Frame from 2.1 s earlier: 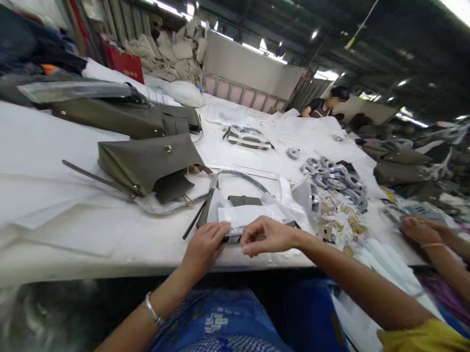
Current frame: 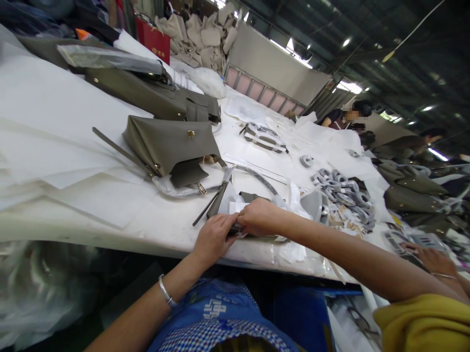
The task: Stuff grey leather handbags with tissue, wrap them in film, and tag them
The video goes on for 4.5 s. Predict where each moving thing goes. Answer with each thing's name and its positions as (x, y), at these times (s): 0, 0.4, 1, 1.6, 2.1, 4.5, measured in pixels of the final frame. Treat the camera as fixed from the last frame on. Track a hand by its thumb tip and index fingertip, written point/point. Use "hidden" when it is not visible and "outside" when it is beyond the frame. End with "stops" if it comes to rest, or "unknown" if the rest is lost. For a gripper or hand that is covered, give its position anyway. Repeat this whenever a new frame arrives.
grey handbag wrapped in tissue: (253, 217) (253, 217) (253, 215) (258, 215) (261, 214) (283, 199)
left hand: (238, 235)/(239, 216) (246, 232)/(239, 215) (245, 230)/(235, 215) (244, 231)/(242, 215) (241, 231)/(250, 221) (275, 150)/(260, 154)
right hand: (245, 230)/(246, 225) (246, 225)/(247, 224) (243, 218)/(243, 218) (239, 211)/(243, 204) (245, 207)/(242, 202) (357, 178)/(340, 182)

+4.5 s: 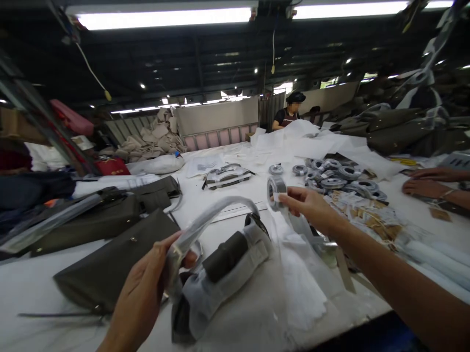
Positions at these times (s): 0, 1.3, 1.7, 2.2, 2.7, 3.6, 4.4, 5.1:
grey handbag wrapped in tissue: (220, 272) (226, 310) (237, 315) (230, 319) (216, 326) (216, 344) (210, 351) outside
coiled strap in film: (276, 193) (210, 237) (222, 249) (218, 250) (218, 250) (240, 259) hidden hidden
tan paper strip: hidden hidden hidden (385, 220) (266, 276) (251, 297) (236, 294) (243, 305)
left hand: (166, 241)/(178, 236) (192, 243)/(200, 229) (212, 271)/(205, 232) (206, 250)/(208, 240) (208, 248)/(212, 243) (230, 274)/(239, 251) (231, 286)/(238, 261) (226, 292)/(227, 255)
right hand: (277, 197)/(275, 203) (324, 236)/(313, 228) (361, 238)/(352, 240) (400, 234)/(394, 239) (301, 301)/(292, 296) (244, 292)/(234, 279) (236, 307)/(223, 279) (242, 306)/(233, 281)

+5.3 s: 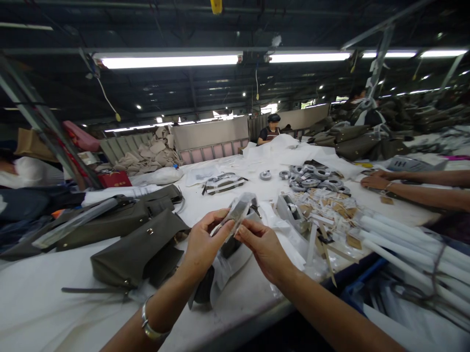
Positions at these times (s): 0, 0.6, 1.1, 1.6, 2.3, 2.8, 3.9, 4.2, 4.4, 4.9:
grey handbag wrapped in tissue: (226, 260) (227, 256) (231, 251) (236, 248) (238, 249) (238, 249) (238, 249) (236, 252) stops
tan paper strip: (235, 229) (236, 220) (232, 219) (227, 220) (220, 221) stops
left hand: (235, 223)/(232, 213) (231, 228)/(235, 215) (231, 229)/(230, 216) (231, 239)/(228, 215) (226, 226)/(221, 215) stops
right hand: (238, 228)/(234, 220) (236, 223)/(233, 220) (230, 225)/(233, 226) (231, 227)/(231, 226) (271, 211)/(266, 208) (305, 210)/(301, 219) (295, 213)/(300, 220) (300, 208)/(300, 214) (308, 213)/(307, 218) (305, 229)/(308, 232)

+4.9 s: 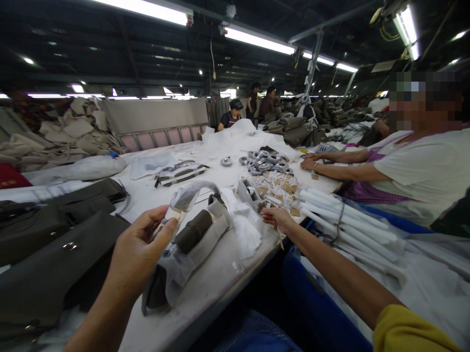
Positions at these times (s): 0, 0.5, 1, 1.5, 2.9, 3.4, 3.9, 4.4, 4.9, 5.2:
grey handbag wrapped in tissue: (187, 247) (185, 248) (180, 261) (187, 255) (188, 246) stops
coiled strap in film: hidden hidden (179, 203) (185, 206) (183, 223) (191, 215) stops
tan paper strip: (173, 215) (179, 213) (176, 219) (181, 225) (168, 227) (170, 222) stops
brown hang tag with string: hidden hidden hidden hidden hidden hidden (291, 174) (264, 185) (245, 247) (239, 256)
left hand: (178, 219)/(172, 209) (179, 220)/(177, 209) (179, 227)/(174, 214) (182, 230)/(178, 217) (171, 242)/(149, 223) unknown
right hand: (261, 207)/(263, 209) (228, 221)/(227, 224) (180, 221)/(189, 232) (189, 230)/(185, 233) (215, 224)/(211, 218) (287, 214)/(284, 210) (292, 168)/(291, 171) (267, 174)/(265, 176) (246, 210)/(243, 209) (247, 221)/(243, 219)

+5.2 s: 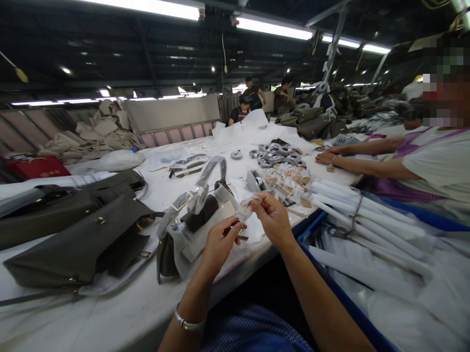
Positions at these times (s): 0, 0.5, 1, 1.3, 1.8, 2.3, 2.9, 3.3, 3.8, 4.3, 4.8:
brown hang tag with string: (243, 235) (236, 234) (245, 246) (253, 247) (264, 268) (244, 249) (234, 247) (221, 244) (227, 270) (200, 246) (190, 242)
left hand: (243, 222)/(247, 224) (234, 221)/(236, 220) (239, 224)/(245, 224) (249, 236)/(250, 232) (253, 241)/(251, 241) (231, 224)/(230, 227) (217, 215)/(219, 217) (219, 217)/(221, 220) (178, 233)/(182, 235) (165, 221)/(171, 215) (163, 217)/(167, 216)
right hand: (252, 201)/(249, 201) (259, 219)/(260, 217) (258, 223)/(260, 219) (261, 222)/(262, 219) (262, 221)/(264, 218) (264, 221)/(266, 218) (257, 233)/(257, 234) (233, 253)/(233, 216) (207, 238)/(204, 247) (182, 220)/(179, 221) (177, 224)/(173, 219)

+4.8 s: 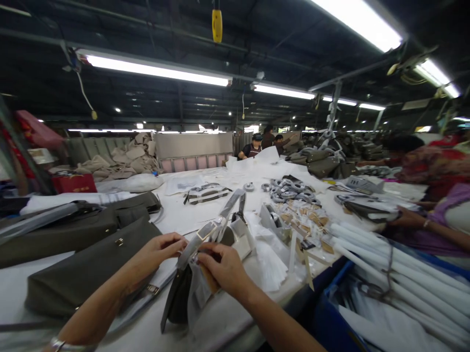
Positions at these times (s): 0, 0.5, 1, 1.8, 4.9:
grey handbag wrapped in tissue: (206, 269) (207, 262) (203, 267) (213, 271) (210, 191)
brown hang tag with string: (210, 279) (199, 263) (188, 253) (194, 258) hidden
left hand: (188, 246)/(190, 246) (172, 251)/(173, 235) (178, 249)/(180, 230) (173, 266)/(170, 245) unknown
right hand: (199, 256)/(195, 249) (206, 267)/(196, 255) (188, 252)/(181, 254) (190, 253)/(191, 244) (237, 300)/(229, 295)

